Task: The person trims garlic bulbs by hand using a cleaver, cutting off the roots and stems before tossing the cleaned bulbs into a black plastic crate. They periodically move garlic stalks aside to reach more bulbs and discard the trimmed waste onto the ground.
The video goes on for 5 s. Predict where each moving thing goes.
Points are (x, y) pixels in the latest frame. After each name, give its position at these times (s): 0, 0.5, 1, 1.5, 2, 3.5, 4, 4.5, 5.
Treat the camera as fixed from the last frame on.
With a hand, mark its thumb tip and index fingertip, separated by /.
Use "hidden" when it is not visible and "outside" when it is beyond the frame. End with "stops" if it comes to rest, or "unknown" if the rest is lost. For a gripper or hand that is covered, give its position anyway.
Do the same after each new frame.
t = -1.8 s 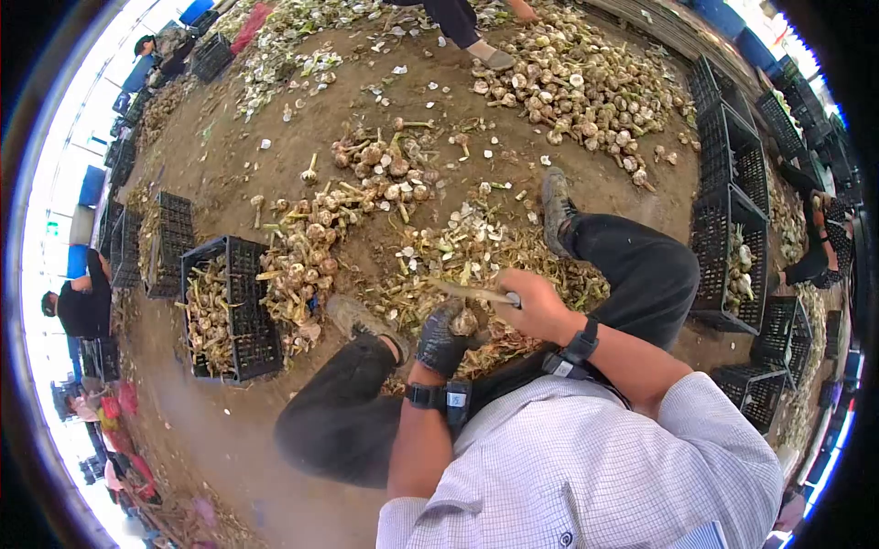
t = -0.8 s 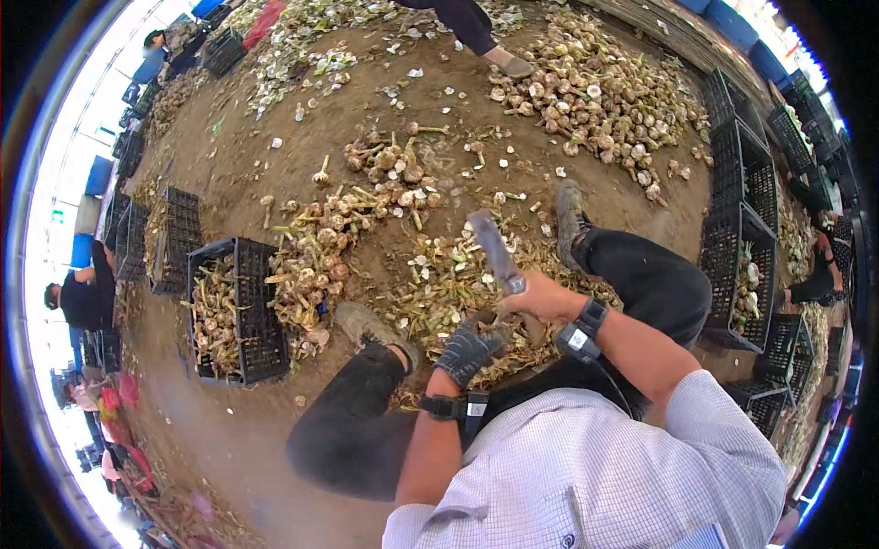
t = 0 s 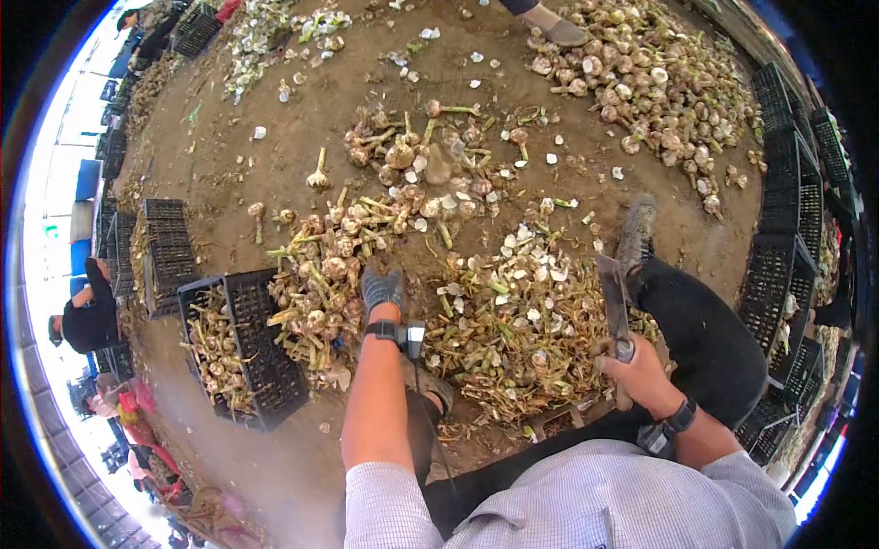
steel cleaver with wooden handle: (617, 313) (601, 256) (581, 238) (585, 242) (577, 246) (583, 290) (572, 304) (574, 301) (560, 324)
small brownish garlic bulb: (603, 349) (583, 293) (565, 275) (570, 280) (564, 286) (568, 337) (560, 352) (563, 349) (566, 374)
bunch of untrimmed garlic stalks: (369, 228) (369, 228) (361, 216) (368, 217) (370, 270) (332, 302) stops
left hand: (395, 262)/(374, 261) (404, 255)/(386, 266) (368, 206)/(349, 216) (380, 204)/(363, 213) (349, 277)/(349, 261) (296, 288)/(288, 283) (316, 301)/(306, 285) (337, 301)/(315, 281) (240, 337)/(242, 332)
right hand: (598, 362)/(603, 349) (579, 300)/(584, 294) (562, 280)/(568, 279) (567, 287)/(576, 283) (560, 293)/(570, 292) (570, 341)/(575, 337) (562, 356)/(570, 349) (565, 354)/(572, 347) (552, 377)/(559, 369)

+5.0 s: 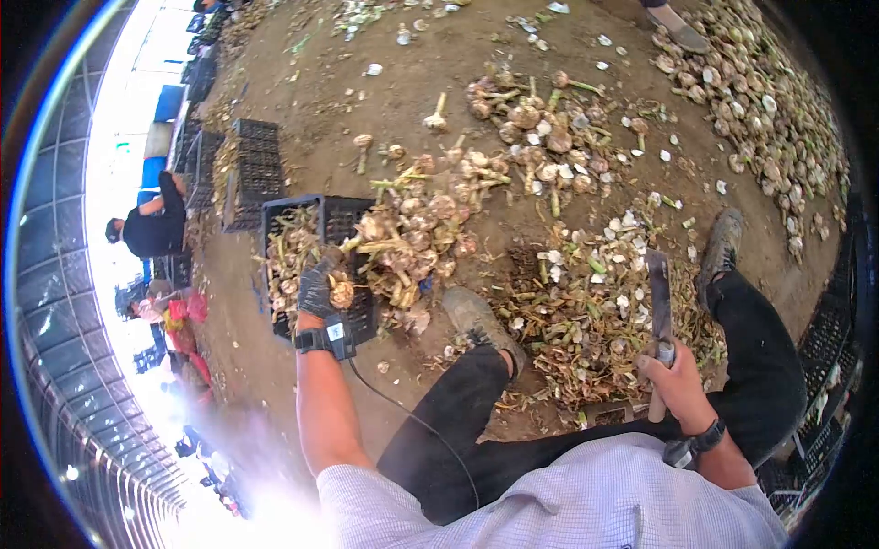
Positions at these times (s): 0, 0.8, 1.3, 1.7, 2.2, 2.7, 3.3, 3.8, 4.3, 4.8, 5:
steel cleaver with wooden handle: (661, 310) (703, 367) (705, 368) (671, 389) (640, 448) (640, 436) (674, 372) (684, 400) (643, 412) (666, 355) (676, 337)
small brownish garlic bulb: (656, 360) (654, 409) hidden hidden hidden hidden hidden hidden hidden hidden hidden
pale garlic bulb: (341, 292) (558, 431) (600, 427) (628, 422) (622, 403) (618, 406) (618, 404) (607, 405) (611, 428) (631, 395) (643, 385)
left hand: (332, 255)/(334, 251) (592, 391)/(595, 379) (595, 385)/(570, 349) (630, 436)/(627, 403) (611, 428)/(623, 420) (623, 434)/(632, 421) (624, 428)/(626, 407) (625, 415)/(624, 384) (630, 430)/(627, 414) (628, 401)/(620, 368) (644, 401)/(631, 368)
right hand: (642, 360)/(648, 354) (652, 423)/(660, 392) (673, 392)/(673, 394) (644, 437)/(649, 416) (652, 462)/(665, 453) (652, 451)/(666, 441) (669, 401)/(674, 388) (650, 440)/(668, 416) (652, 434)/(660, 418) (646, 402)/(648, 382) (662, 376)/(669, 358)

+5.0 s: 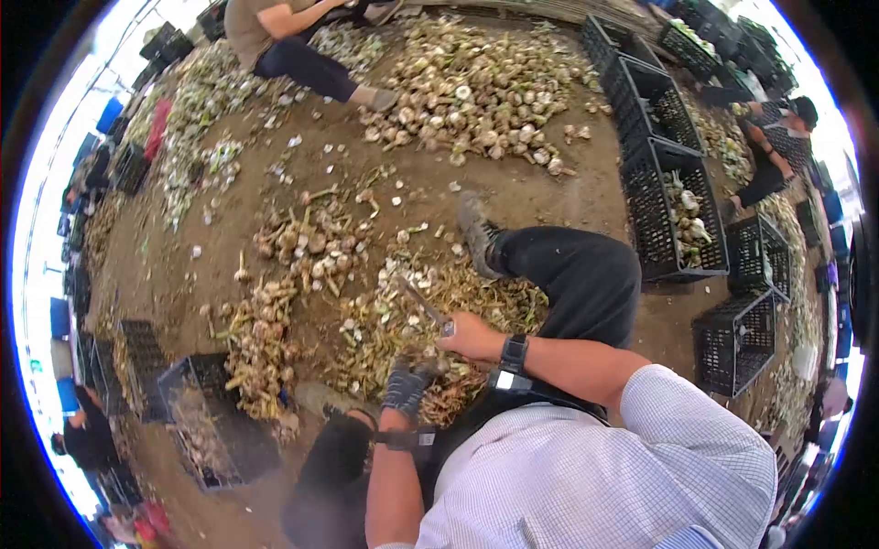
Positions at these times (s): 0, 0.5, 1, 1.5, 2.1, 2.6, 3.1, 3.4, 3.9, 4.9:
steel cleaver with wooden handle: (427, 306) (512, 174) (419, 299) (412, 366) (434, 353) (407, 333) (399, 381) (406, 370) (404, 325) (425, 259)
pale garlic bulb: (434, 355) (456, 115) hidden hidden hidden hidden hidden hidden hidden hidden
tan garlic bulb: hidden hidden hidden (404, 376) (404, 397) (411, 375) (414, 392) (410, 404) (417, 371) (432, 292)
left hand: (438, 365)/(423, 353) (416, 373)/(406, 367) (406, 381)/(402, 366) (426, 389)/(417, 373) (428, 398)/(410, 384) (435, 383)/(414, 358) (429, 393)/(426, 378) (409, 390)/(409, 377) (437, 381)/(418, 364) (255, 369)/(240, 374)
right hand: (438, 338)/(442, 324) (489, 211)/(495, 208) (427, 340)/(431, 334) (437, 376)/(445, 362) (463, 357)/(471, 350) (416, 375)/(419, 366) (423, 391)/(425, 370) (437, 373)/(443, 359) (417, 366)/(422, 352) (422, 294)/(438, 283)

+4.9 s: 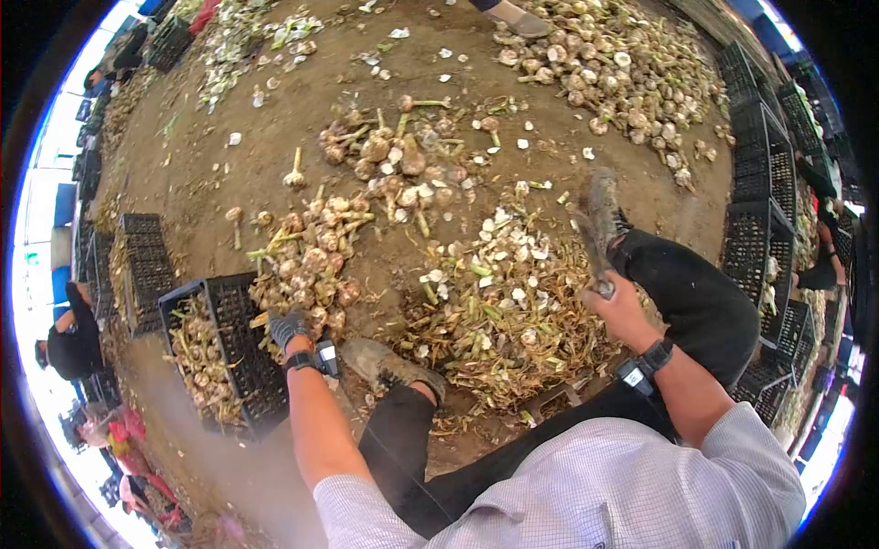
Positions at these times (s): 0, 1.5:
garlic bulb with thick stalk: (291, 316) (556, 447)
left hand: (297, 311)/(274, 311) (569, 439)/(571, 416)
right hand: (583, 294)/(592, 280) (600, 390)/(604, 373)

